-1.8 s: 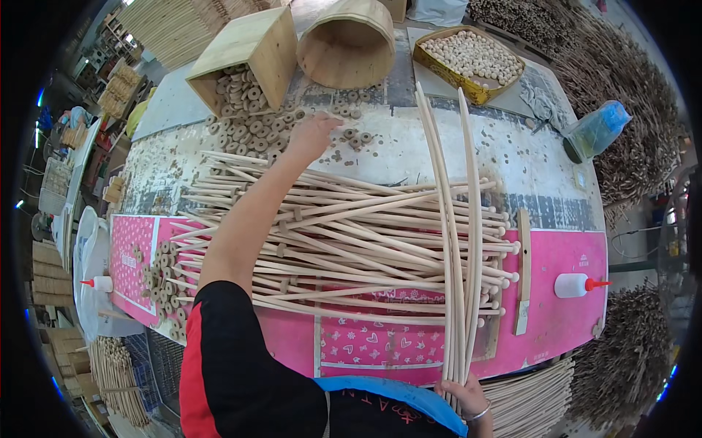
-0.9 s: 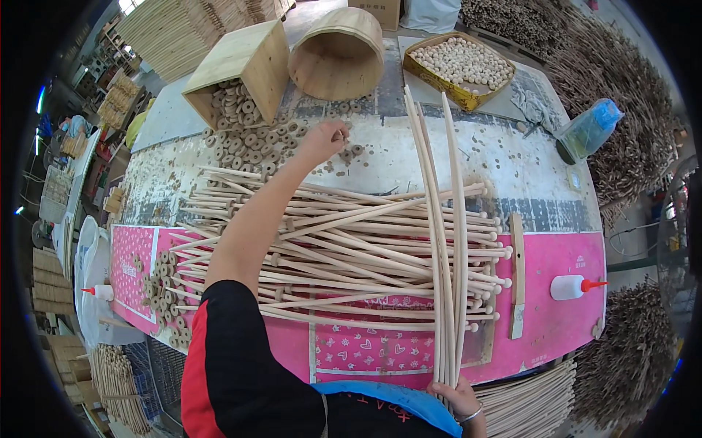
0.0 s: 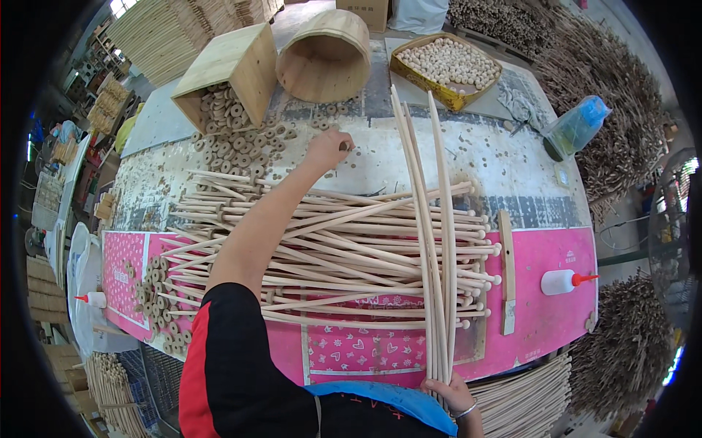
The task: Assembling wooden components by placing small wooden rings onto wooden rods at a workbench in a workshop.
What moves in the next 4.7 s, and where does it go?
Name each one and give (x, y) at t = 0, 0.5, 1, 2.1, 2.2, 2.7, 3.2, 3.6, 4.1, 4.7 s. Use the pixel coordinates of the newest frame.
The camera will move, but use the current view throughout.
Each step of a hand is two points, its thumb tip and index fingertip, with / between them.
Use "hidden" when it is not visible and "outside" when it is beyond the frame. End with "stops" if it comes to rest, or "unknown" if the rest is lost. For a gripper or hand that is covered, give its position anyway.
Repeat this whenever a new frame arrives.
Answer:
bundle of wooden rods: (438, 247) (440, 244) (438, 236) (392, 238) (392, 238) (380, 212) (367, 227) (359, 237) (358, 241) (351, 237)
handful of small wooden rings: (342, 146) (351, 147) (319, 131) (270, 141) (267, 139) (303, 181) (232, 149) (224, 152) (216, 159) (257, 183)
left hand: (344, 155)/(350, 149) (349, 155)/(353, 151) (320, 114)/(325, 114) (272, 113)/(280, 124) (266, 113)/(274, 123) (318, 162)/(320, 171) (217, 135)/(236, 135) (208, 129)/(238, 135) (212, 126)/(234, 147) (252, 149)/(271, 173)
right hand: (427, 381)/(425, 380) (429, 377)/(433, 369) (436, 378)/(443, 366) (436, 390)/(445, 371) (436, 388)/(445, 370) (418, 357)/(427, 345) (411, 375)/(414, 360) (418, 392)/(415, 376) (428, 391)/(422, 377) (403, 376)/(400, 363)

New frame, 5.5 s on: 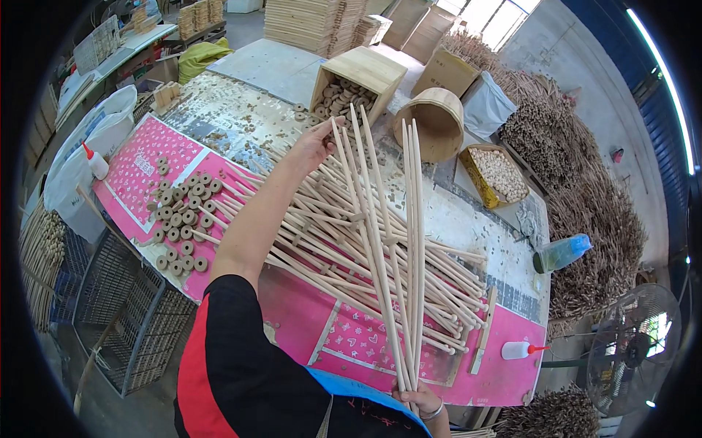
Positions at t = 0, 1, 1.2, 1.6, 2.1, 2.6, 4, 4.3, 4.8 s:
bundle of wooden rods: (393, 254) (395, 246) (397, 248) (388, 249) (380, 252) (377, 256) (358, 243) (352, 240) (340, 244)
handful of small wooden rings: (328, 142) (351, 178) (356, 202) (302, 124) (321, 109) (319, 117) hidden hidden hidden
left hand: (331, 118)/(341, 122) (357, 156)/(372, 162) (364, 182)/(375, 190) (304, 114)/(310, 108) (328, 95)/(336, 97) (326, 104)/(332, 100) (284, 112)/(273, 91) (292, 96)/(283, 77) (302, 93)/(293, 76)
right hand: (400, 393)/(391, 384) (396, 385)/(385, 373) (393, 374)/(381, 364) (395, 379)/(395, 376) (391, 384)/(390, 376) (389, 387)/(386, 374) (380, 364)/(385, 350) (377, 365)/(381, 352) (371, 369)/(377, 354)

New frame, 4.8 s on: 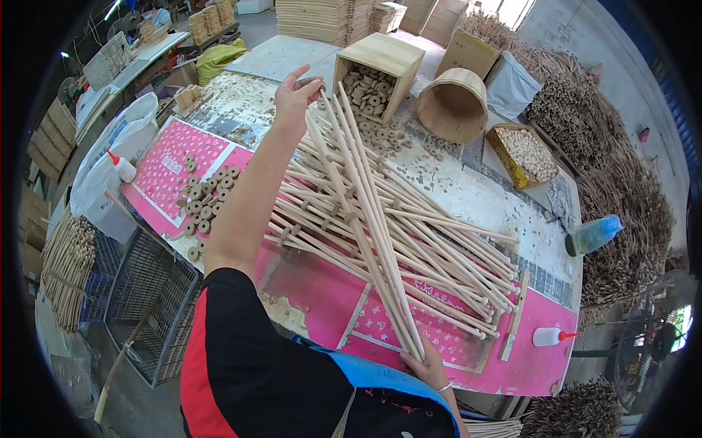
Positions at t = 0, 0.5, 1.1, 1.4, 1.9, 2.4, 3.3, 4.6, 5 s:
bundle of wooden rods: (370, 228) (375, 225) (377, 221) (421, 204) (468, 213) (459, 218) (427, 210) (408, 221) (410, 213)
few small wooden rings: hidden hidden hidden hidden (400, 141) (390, 136) (377, 67) (344, 105) (331, 103)
left hand: (319, 81)/(309, 66) (320, 81)/(313, 68) (317, 87)/(298, 81) (415, 139)/(375, 101) (405, 149)/(399, 140) (383, 137)/(383, 135) (384, 68)/(387, 63) (349, 108)/(351, 99) (332, 110)/(339, 96)
right hand: (401, 353)/(408, 338) (402, 352)/(409, 338) (403, 349)/(412, 337) (415, 326)/(423, 316) (446, 328)/(453, 322) (444, 329)/(450, 322) (438, 345)/(449, 335) (433, 338)/(445, 331) (443, 330)/(452, 323)

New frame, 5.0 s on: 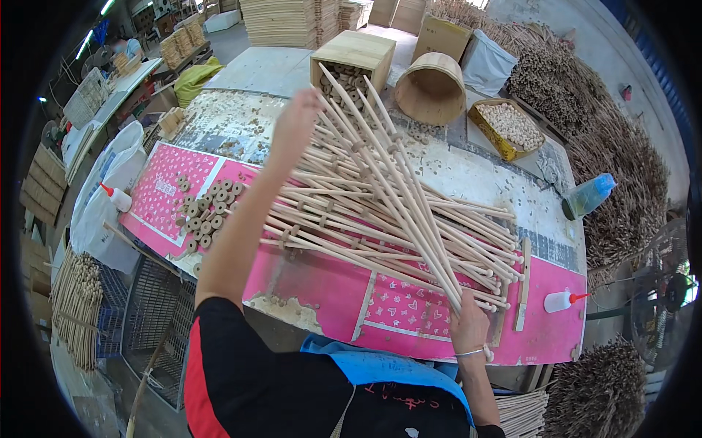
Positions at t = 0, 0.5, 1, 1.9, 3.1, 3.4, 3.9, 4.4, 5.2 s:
bundle of wooden rods: (404, 199) (383, 205) (390, 212) (384, 209) hidden hidden hidden hidden hidden
few small wooden rings: (310, 104) (282, 81) hidden hidden hidden hidden hidden hidden hidden
left hand: (313, 111)/(318, 96) (282, 85)/(289, 58) (284, 98)/(306, 67) (342, 170)/(306, 121) (368, 285)/(387, 241) (411, 307)/(446, 289) (442, 359)/(453, 368) (430, 338)/(443, 347) (438, 364)/(447, 373)
right hand: (453, 308)/(461, 300) (455, 316)/(460, 305) (453, 318)/(458, 306) (450, 265)/(448, 243) (416, 253)/(426, 227) (507, 354)/(526, 346) outside outside outside

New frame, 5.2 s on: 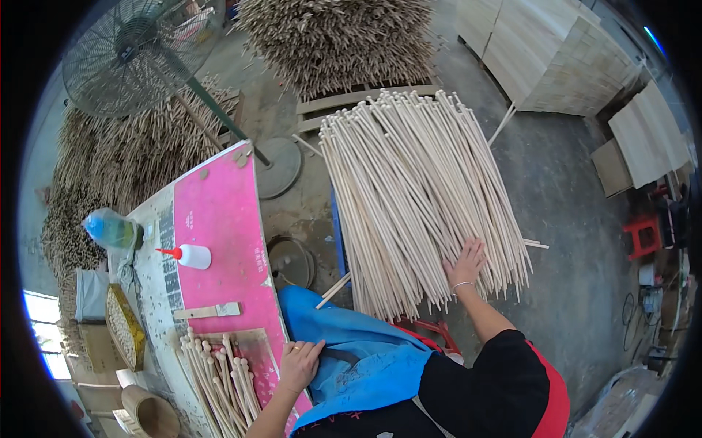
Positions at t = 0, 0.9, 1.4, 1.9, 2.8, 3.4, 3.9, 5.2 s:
bundle of wooden rods: hidden hidden hidden (442, 189) (432, 169) (413, 106) (150, 412) outside
left hand: (317, 356)/(322, 342) (319, 356)/(323, 341) (321, 356)/(325, 341) (324, 354)/(329, 339) (330, 345)/(329, 338) (330, 331)/(330, 319) unknown
right hand: (445, 262)/(471, 238) (419, 221)/(444, 194) (424, 218)/(441, 196) (429, 218)/(449, 204) (434, 200)/(448, 185) (425, 186)/(428, 180) (197, 422)/(163, 400) (323, 416)/(312, 411)

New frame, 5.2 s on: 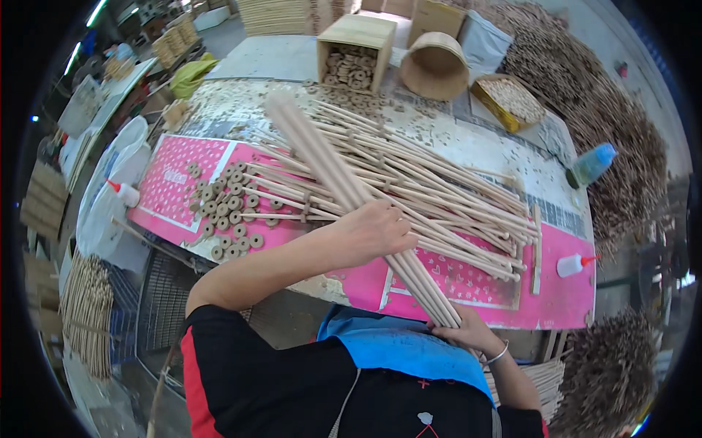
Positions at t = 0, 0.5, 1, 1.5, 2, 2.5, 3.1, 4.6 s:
bundle of wooden rods: (371, 219) (455, 209) (502, 209) (501, 206) (498, 205) (493, 199) (486, 211) (464, 198)
handful of small wooden rings: hidden hidden (420, 117) (416, 117) (412, 104) (424, 110) (423, 109) (382, 107)
left hand: (388, 245)/(402, 239) (464, 210)/(497, 206) (418, 121)/(427, 108) (415, 124)/(419, 116) (421, 93)/(420, 92) (429, 96)/(433, 102) (434, 97)/(434, 103) (383, 98)/(384, 95)
right hand: (434, 334)/(430, 314) (457, 325)/(453, 306) (490, 304)/(492, 295) (490, 299)/(491, 291) (487, 298)/(492, 287) (485, 291)/(487, 283) (486, 305)/(488, 294) (481, 297)/(488, 283)

